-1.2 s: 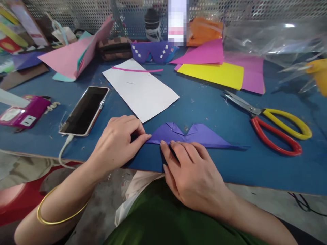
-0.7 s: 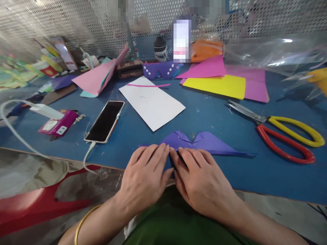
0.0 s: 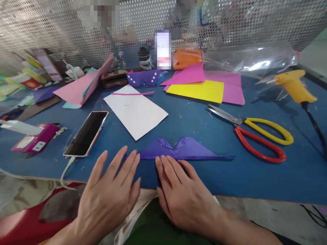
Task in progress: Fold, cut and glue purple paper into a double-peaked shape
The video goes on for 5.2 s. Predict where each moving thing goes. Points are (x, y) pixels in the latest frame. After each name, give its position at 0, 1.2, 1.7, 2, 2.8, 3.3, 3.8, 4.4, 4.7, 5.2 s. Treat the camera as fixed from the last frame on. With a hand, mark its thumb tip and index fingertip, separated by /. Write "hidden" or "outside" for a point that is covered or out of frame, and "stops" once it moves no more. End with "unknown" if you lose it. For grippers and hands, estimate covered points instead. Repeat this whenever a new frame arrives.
folded purple double-peaked paper: (174, 151) (175, 154) (174, 154) (173, 153) (172, 151) (173, 135) (178, 134) (167, 132) (168, 132) (168, 128)
left hand: (138, 179)/(140, 156) (131, 174)/(132, 157) (132, 157)/(136, 157) (133, 156)/(137, 161) (146, 164)/(151, 161) (163, 127)/(165, 128) (175, 125)/(174, 130) (166, 122)/(163, 129) (167, 123)/(164, 130) (167, 122)/(165, 126)
right hand: (157, 188)/(155, 159) (158, 188)/(156, 161) (159, 187)/(155, 161) (158, 188)/(155, 163) (192, 162)/(184, 158) (183, 123)/(182, 130) (185, 128)/(185, 130) (187, 120)/(189, 124) (187, 122)/(191, 127) (193, 114)/(196, 121)

